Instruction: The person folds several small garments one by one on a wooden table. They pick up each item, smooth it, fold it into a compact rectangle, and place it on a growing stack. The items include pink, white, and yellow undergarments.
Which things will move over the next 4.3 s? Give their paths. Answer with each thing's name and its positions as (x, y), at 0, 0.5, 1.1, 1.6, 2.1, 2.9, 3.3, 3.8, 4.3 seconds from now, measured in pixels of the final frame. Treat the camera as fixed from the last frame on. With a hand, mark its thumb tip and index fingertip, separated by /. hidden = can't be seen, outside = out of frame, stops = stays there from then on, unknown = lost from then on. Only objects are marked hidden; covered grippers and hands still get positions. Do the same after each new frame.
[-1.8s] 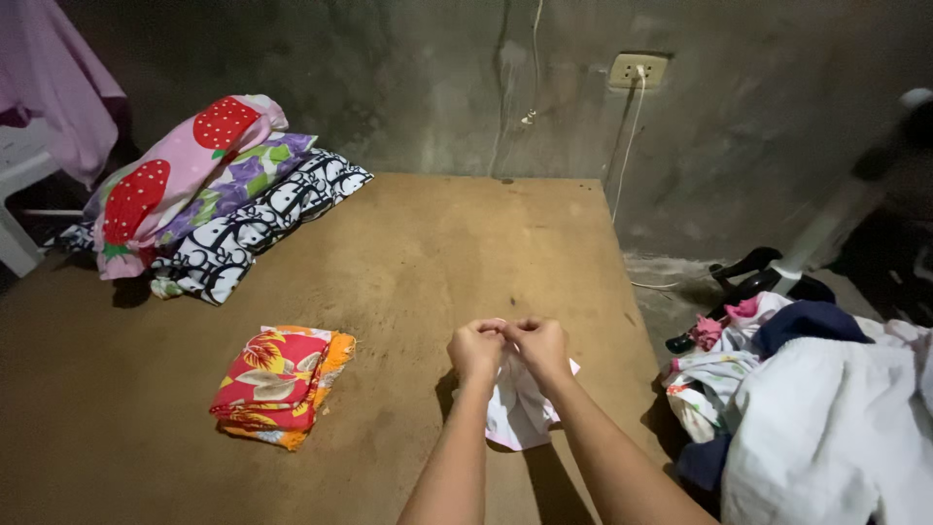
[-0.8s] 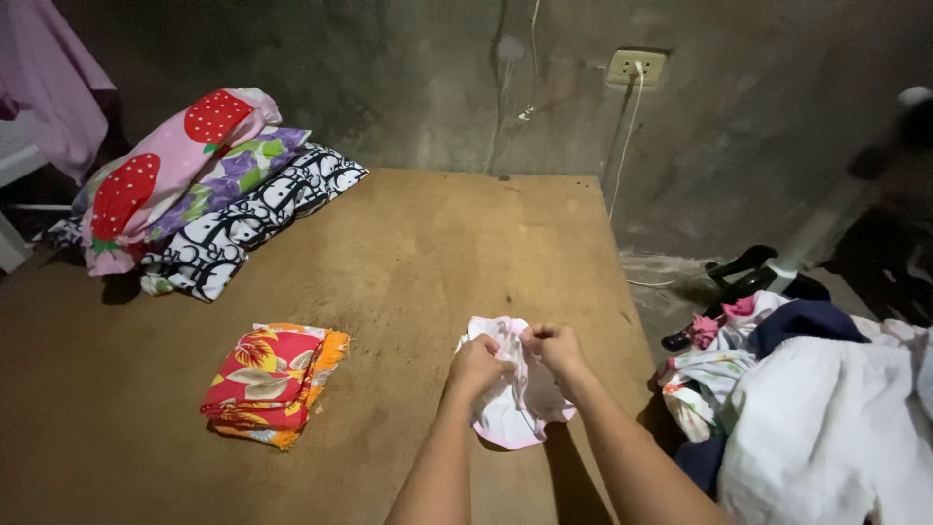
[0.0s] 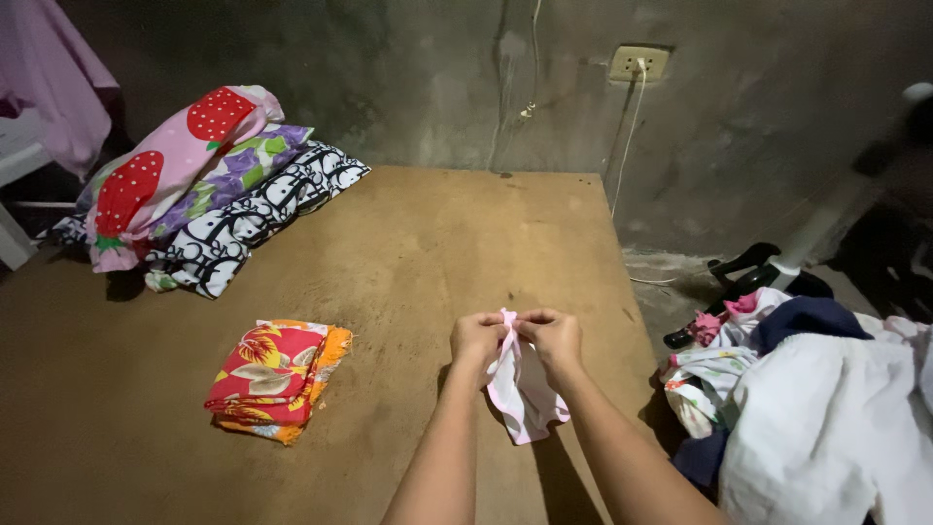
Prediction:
right hand: (518, 323)/(519, 321) (514, 324)/(513, 323) (526, 320)/(523, 326) (512, 333)/(515, 330) (512, 340)/(509, 332) (522, 333)/(521, 332) (516, 352)/(518, 341) (516, 335)/(516, 341) (522, 328)/(521, 326)

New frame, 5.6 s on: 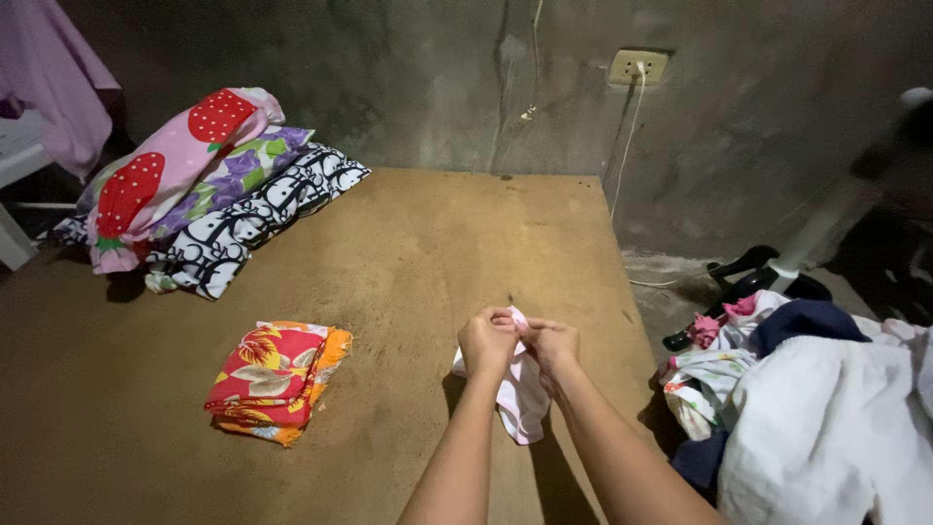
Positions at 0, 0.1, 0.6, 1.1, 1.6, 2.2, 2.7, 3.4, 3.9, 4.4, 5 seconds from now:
white baby shirt with pink trim: (520, 384) (520, 381) (519, 380) (518, 381) (519, 381) (518, 382) (513, 376) (520, 403) (515, 376) (528, 296) (546, 294)
left hand: (515, 329)/(509, 317) (516, 330)/(509, 319) (509, 326)/(510, 321) (504, 325)/(509, 324) (501, 323)/(502, 320) (507, 320)/(511, 317) (510, 372)/(511, 374) (492, 340)/(501, 363) (492, 314)/(488, 321) (498, 255)/(513, 258) (462, 270)/(475, 268)
right hand: (521, 326)/(517, 320) (524, 325)/(522, 322) (519, 329)/(518, 324) (515, 332)/(515, 329) (513, 324)/(510, 322) (519, 317)/(515, 325) (530, 368)/(527, 369) (517, 343)/(513, 357) (529, 312)/(529, 317) (569, 250)/(580, 246) (601, 254)/(580, 242)

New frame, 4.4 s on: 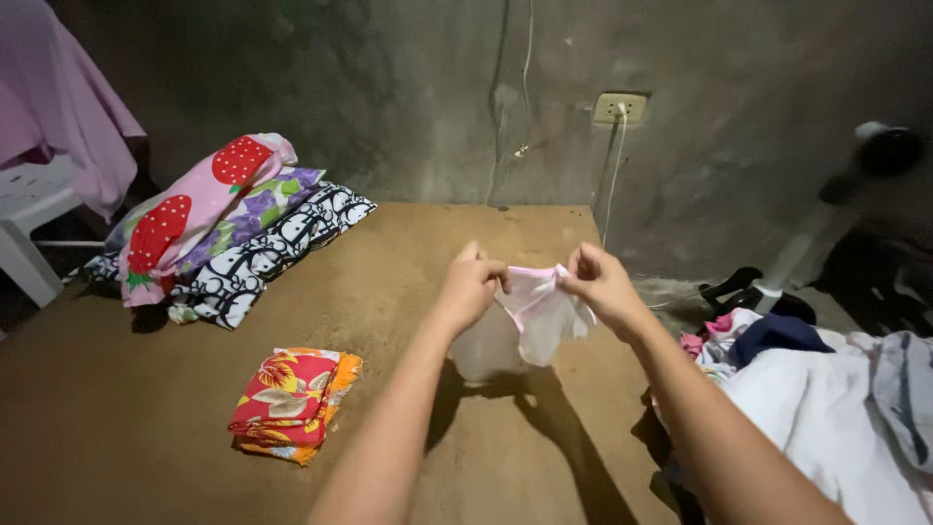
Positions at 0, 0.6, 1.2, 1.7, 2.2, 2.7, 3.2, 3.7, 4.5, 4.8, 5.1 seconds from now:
white baby shirt with pink trim: (522, 318) (536, 315) (539, 318) (555, 360) (550, 328) (501, 392) (497, 399) (499, 393) (500, 407) stops
left hand: (494, 283)/(508, 285) (464, 296)/(475, 294) (462, 252)/(472, 240) (491, 295)/(504, 290) (477, 296)/(488, 289) (427, 360)/(438, 345) (464, 486)/(466, 471) (443, 404)/(441, 391) (433, 457)/(446, 415) (494, 441)/(481, 401) (492, 452)/(488, 413)
right hand: (556, 277)/(565, 273) (583, 280)/(564, 270) (589, 254)/(604, 258) (631, 326)/(633, 316) (574, 357)/(561, 356) (496, 454)/(488, 441) (585, 438)/(572, 423) (564, 390)/(568, 371) (585, 439)/(571, 419) (530, 434)/(533, 396) (534, 450)/(532, 405)

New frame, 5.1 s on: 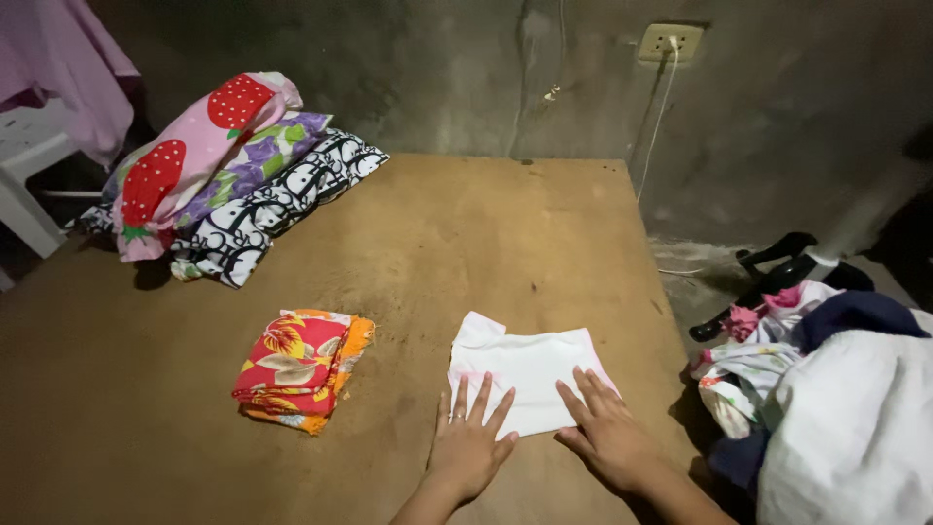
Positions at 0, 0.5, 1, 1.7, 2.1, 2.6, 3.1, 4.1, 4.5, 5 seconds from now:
white baby shirt with pink trim: (526, 378) (527, 384) (531, 372) (528, 388) (522, 390) (530, 387) (526, 381) (486, 391) (484, 379) (378, 339)
left hand: (515, 434)/(511, 390) (469, 310)/(456, 330) (467, 306)/(460, 309) (487, 387)/(478, 382) (453, 359)/(438, 363) (551, 389)/(522, 355) (507, 365)/(499, 352) (489, 408)/(476, 375) (476, 368)/(463, 359) (340, 361)/(346, 337)
right hand: (561, 431)/(560, 381) (576, 334)/(577, 325) (592, 322)/(591, 320) (590, 358)/(612, 348) (587, 346)/(608, 348) (568, 377)/(611, 371) (562, 346)/(568, 345) (498, 413)/(513, 358) (487, 374)/(484, 375) (403, 346)/(418, 350)

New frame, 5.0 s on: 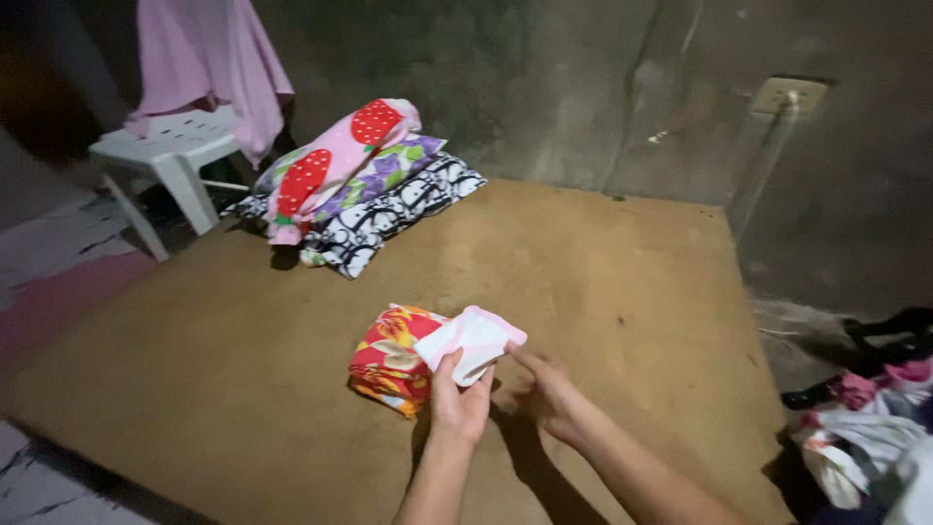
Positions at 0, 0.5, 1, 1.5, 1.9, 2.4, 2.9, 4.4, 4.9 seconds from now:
white baby shirt with pink trim: (469, 343) (401, 329) stops
white baby pants: hidden hidden hidden hidden outside outside outside (623, 370) (634, 353)
left hand: (456, 352)/(460, 333) (382, 345)/(343, 335) (385, 349)/(360, 334) (493, 310)/(461, 282) outside/(900, 307) outside outside (635, 310)/(637, 305) (609, 304)/(620, 307)
right hand: (511, 350)/(519, 357) (416, 317)/(421, 298) (422, 324)/(440, 298) (495, 323)/(489, 324) (919, 343)/(899, 337) outside outside (626, 329)/(636, 300) (648, 316)/(632, 313)

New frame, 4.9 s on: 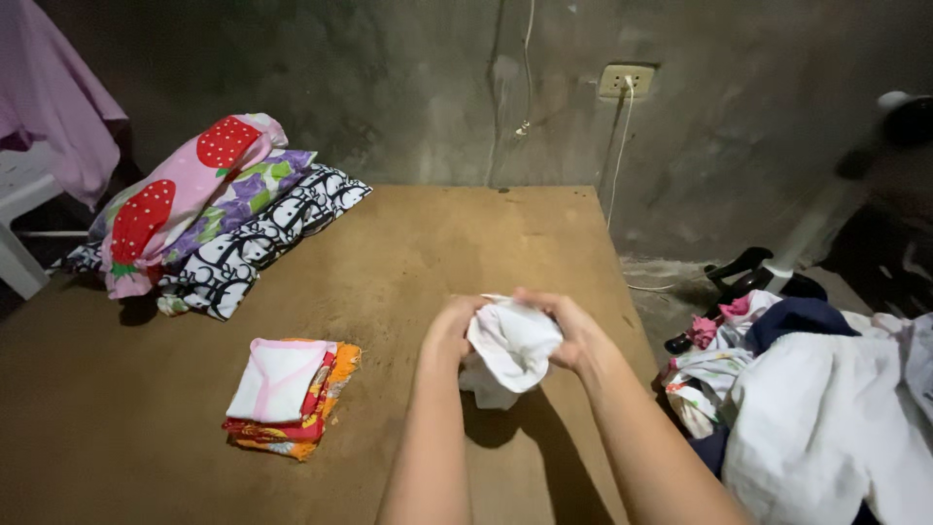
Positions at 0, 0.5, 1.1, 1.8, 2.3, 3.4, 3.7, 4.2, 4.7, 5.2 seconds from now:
white baby pants: (510, 347) (516, 336) (521, 335) (518, 328) (518, 337) (517, 333) (511, 303) (502, 347) (511, 360) (518, 354)
left hand: (490, 300)/(501, 301) (494, 296)/(500, 306) (506, 292)/(515, 297) (507, 284)/(516, 281) (502, 286)/(504, 287) (523, 297)/(535, 287) (507, 318)/(506, 286) (466, 280)/(463, 284) (529, 304)/(521, 287) (497, 291)/(496, 272)
right hand: (524, 305)/(510, 305) (538, 297)/(523, 293) (529, 314)/(532, 297) (534, 309)/(534, 300) (534, 312)/(529, 289) (559, 280)/(549, 286) (643, 252)/(640, 248) (616, 306)/(614, 295) (537, 304)/(528, 300) (528, 326)/(524, 319)

